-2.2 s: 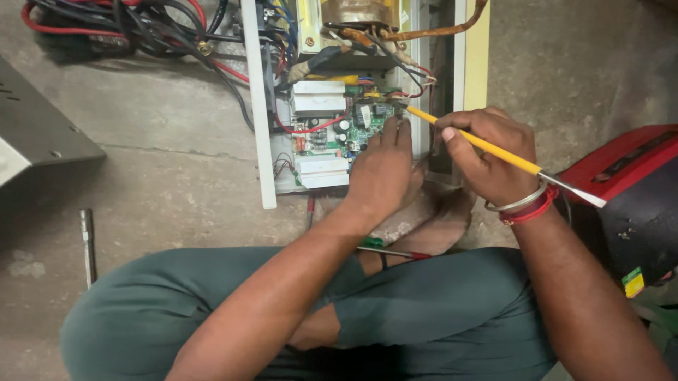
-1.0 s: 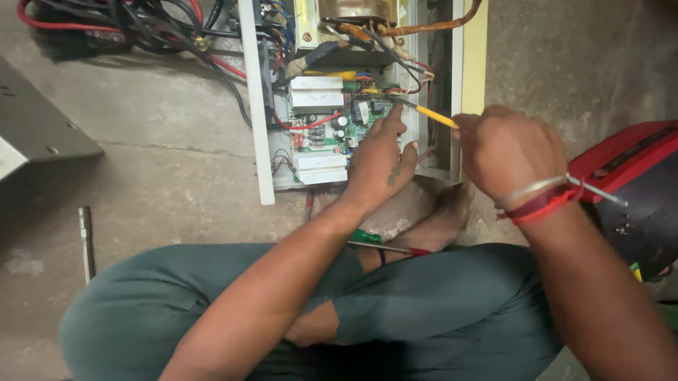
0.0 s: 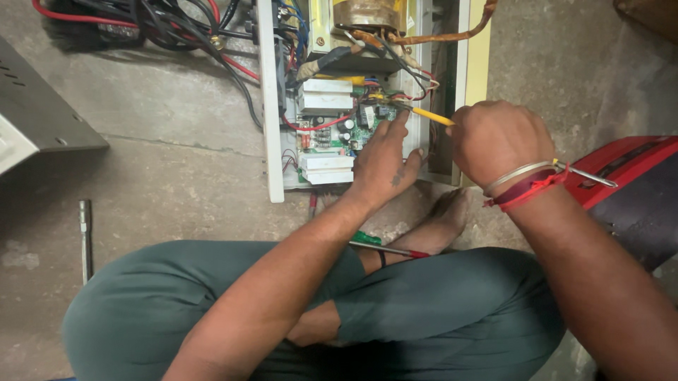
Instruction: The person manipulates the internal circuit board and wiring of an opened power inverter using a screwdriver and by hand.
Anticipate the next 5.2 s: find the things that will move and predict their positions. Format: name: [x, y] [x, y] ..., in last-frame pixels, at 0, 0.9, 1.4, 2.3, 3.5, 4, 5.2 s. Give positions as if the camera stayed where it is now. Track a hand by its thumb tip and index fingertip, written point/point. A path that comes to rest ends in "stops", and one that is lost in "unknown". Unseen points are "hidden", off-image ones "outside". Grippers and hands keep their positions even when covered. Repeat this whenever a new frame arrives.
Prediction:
long yellow screwdriver: [498, 141] [509, 125] [509, 123] [512, 136] [500, 122] [495, 121] [480, 147]
left hand: [416, 153]/[404, 110] [465, 190]/[442, 120] [465, 191]/[438, 119] [454, 189]/[441, 127] [453, 189]/[445, 145] [451, 184]/[442, 147] [409, 144]/[403, 118]
right hand: [451, 131]/[463, 132] [464, 123]/[475, 119] [461, 117]/[474, 109] [472, 133]/[481, 125] [459, 119]/[470, 108] [450, 119]/[470, 111] [444, 136]/[449, 135]

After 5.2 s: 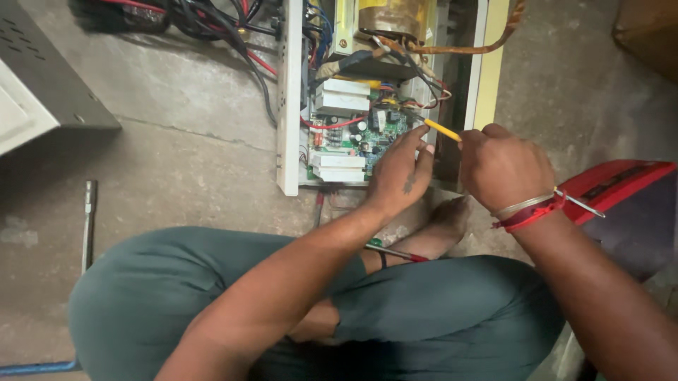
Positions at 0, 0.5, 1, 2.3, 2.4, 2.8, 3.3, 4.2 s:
long yellow screwdriver: [498, 159] [507, 146] [504, 135] [501, 152] [503, 150] [509, 145] [506, 141] [467, 207]
left hand: [428, 151]/[423, 126] [433, 158]/[430, 125] [435, 169]/[427, 119] [422, 157]/[428, 137] [422, 157]/[426, 139] [419, 160]/[424, 139] [418, 161]/[423, 139] [425, 151]/[434, 171]
right hand: [464, 146]/[468, 145] [464, 133]/[473, 127] [465, 130]/[477, 122] [462, 142]/[474, 137] [464, 142]/[473, 134] [468, 138]/[480, 136] [466, 135]/[474, 132] [445, 203]/[451, 190]

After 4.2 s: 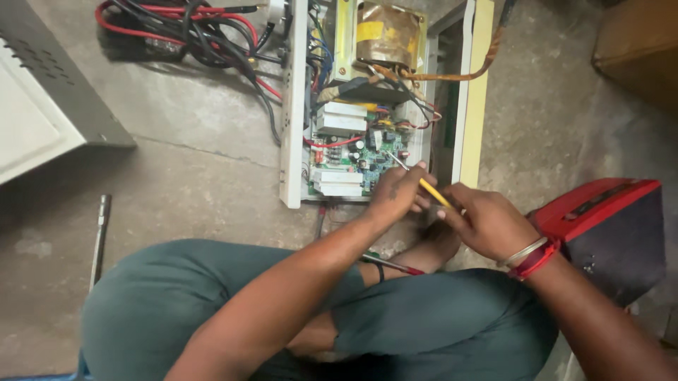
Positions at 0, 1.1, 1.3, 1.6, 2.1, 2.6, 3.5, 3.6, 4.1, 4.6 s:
long yellow screwdriver: [462, 217] [395, 211] [394, 211] [386, 226] [387, 210] [386, 202] stops
white connector with red and black wires: [414, 125] [414, 122] [417, 125] [422, 129] [423, 143] [422, 150] [425, 154] [422, 152] [423, 146] [425, 151]
left hand: [422, 163]/[432, 183] [422, 196]/[413, 184] [423, 198]/[415, 188] [429, 193]/[421, 186] [414, 162]/[418, 152] [421, 160]/[427, 158] [424, 160]/[423, 156] [421, 159]/[421, 154] [416, 152]/[419, 153] [420, 162]/[423, 151]
right hand: [441, 213]/[447, 200] [427, 108]/[423, 106] [419, 117]/[417, 109] [434, 124]/[431, 120] [439, 139]/[435, 130] [432, 155]/[425, 138] [433, 155]/[427, 139] [430, 154]/[428, 140] [467, 150]/[462, 142] [457, 140]/[449, 129]

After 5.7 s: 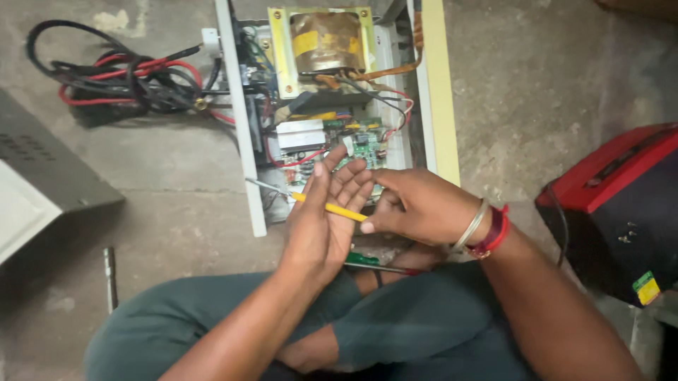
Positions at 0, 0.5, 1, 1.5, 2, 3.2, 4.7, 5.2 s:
long yellow screwdriver: [350, 214] [470, 145] [466, 146] [467, 131] [467, 118] [465, 122] [468, 118] [468, 109]
left hand: [319, 164]/[344, 149] [399, 226]/[397, 207] [398, 219]/[395, 202] [398, 215]/[395, 195] [389, 242]/[384, 191] [386, 248]/[384, 195] stops
right hand: [371, 227]/[370, 201] [439, 137]/[442, 134] [438, 134]/[440, 133] [426, 138]/[437, 129] [417, 127]/[441, 117] [415, 129]/[443, 129] [421, 127]/[449, 113] [422, 125]/[454, 108]

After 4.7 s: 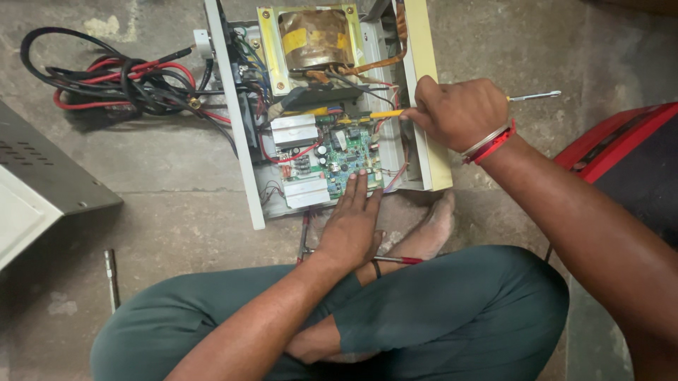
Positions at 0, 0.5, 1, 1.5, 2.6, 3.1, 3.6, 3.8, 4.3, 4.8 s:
long yellow screwdriver: [450, 107] [450, 98] [452, 130] [296, 177] [225, 163] [223, 166] [226, 163] stops
yellow-sleeved multicolored wire bundle: [325, 111] [325, 111] [325, 111] [325, 111] [333, 101] [333, 103] [329, 102] [330, 103] [329, 97] [328, 104]
left hand: [379, 237]/[377, 186] [381, 237]/[377, 187] [389, 233]/[378, 185] [305, 154]/[323, 165] [251, 130]/[241, 140] stops
right hand: [407, 117]/[432, 103] [408, 115]/[437, 98] [413, 131]/[438, 117] [371, 150]/[372, 138] [350, 103]/[348, 95] [353, 104]/[347, 96] [356, 108]/[344, 95] [357, 107]/[347, 98] [355, 98]/[345, 90] [360, 110]/[345, 96]

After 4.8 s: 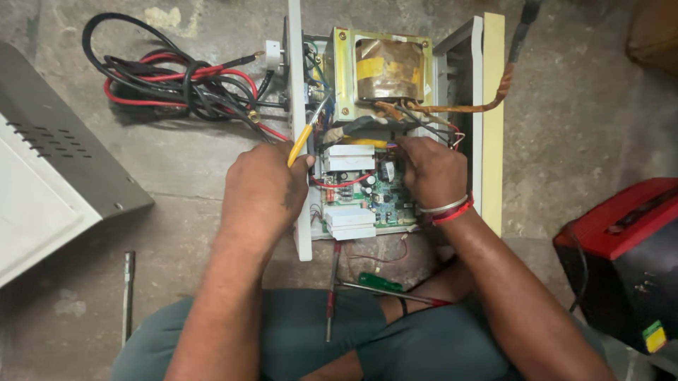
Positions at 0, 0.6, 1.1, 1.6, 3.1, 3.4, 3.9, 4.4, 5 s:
long yellow screwdriver: [275, 186] [280, 189] [283, 188] [283, 186] [273, 203] [273, 202] [276, 197] [285, 182] [285, 181]
yellow-sleeved multicolored wire bundle: [381, 144] [391, 150] [403, 148] [390, 147] [376, 145] [391, 146] [407, 139] [424, 133] [411, 137]
left hand: [307, 157]/[293, 166] [313, 162]/[298, 168] [317, 162]/[303, 168] [316, 161]/[300, 169] [314, 164]/[297, 170] [314, 162]/[299, 168] [320, 164]/[306, 164] [331, 163]/[305, 161] [331, 160]/[307, 142]
right hand: [410, 153]/[398, 137] [414, 153]/[418, 146] [432, 153]/[421, 139] [406, 170]/[406, 156] [388, 153]/[402, 155] [409, 147]/[414, 149] [418, 155]/[411, 154] [428, 148]/[419, 154] [427, 156]/[422, 144]

